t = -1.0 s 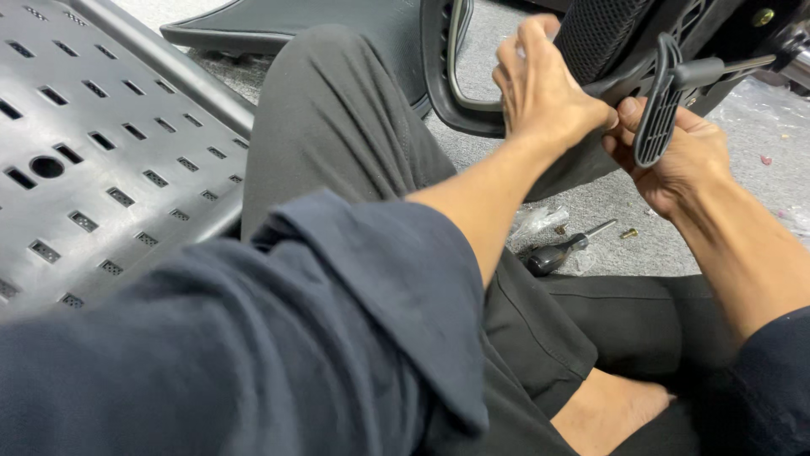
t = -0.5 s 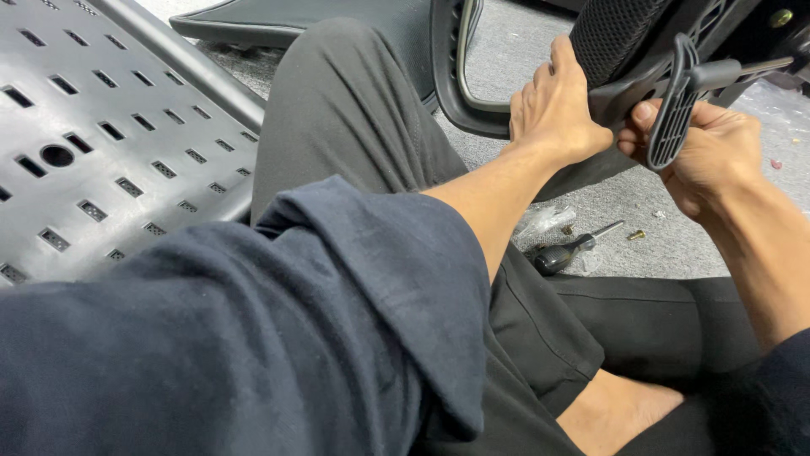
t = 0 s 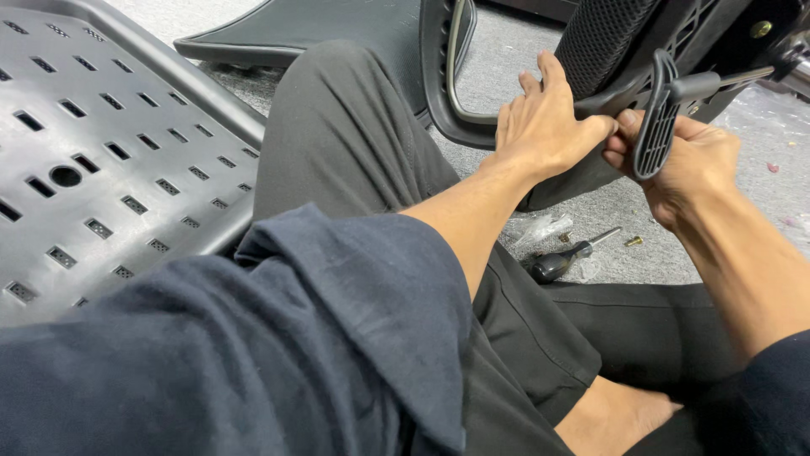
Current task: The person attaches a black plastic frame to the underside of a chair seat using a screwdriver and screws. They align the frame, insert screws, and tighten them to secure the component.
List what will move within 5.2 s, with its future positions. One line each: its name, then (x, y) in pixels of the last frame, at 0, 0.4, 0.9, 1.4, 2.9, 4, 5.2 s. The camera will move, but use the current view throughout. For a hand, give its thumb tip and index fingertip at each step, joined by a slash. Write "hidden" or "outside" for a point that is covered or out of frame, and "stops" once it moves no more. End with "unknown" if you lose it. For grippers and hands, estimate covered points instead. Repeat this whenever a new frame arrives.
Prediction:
black-handled screwdriver: (566, 258) (566, 258) (566, 258) (566, 258) (570, 270) (774, 213) (755, 210)
black plastic armrest frame: (444, 117) (446, 110) (447, 109) (447, 106) (448, 80) (445, 73) (446, 83)
left hand: (604, 129)/(537, 49) (600, 114)/(559, 40) (605, 118)/(550, 38) (607, 119)/(561, 37) (609, 126)/(588, 53) (602, 126)/(578, 53) (598, 128)/(577, 73)
right hand: (631, 109)/(624, 122) (633, 105)/(626, 118) (637, 104)/(626, 118) (637, 102)/(625, 119) (558, 252)/(556, 263) (748, 242)/(763, 214) (739, 239)/(750, 206)

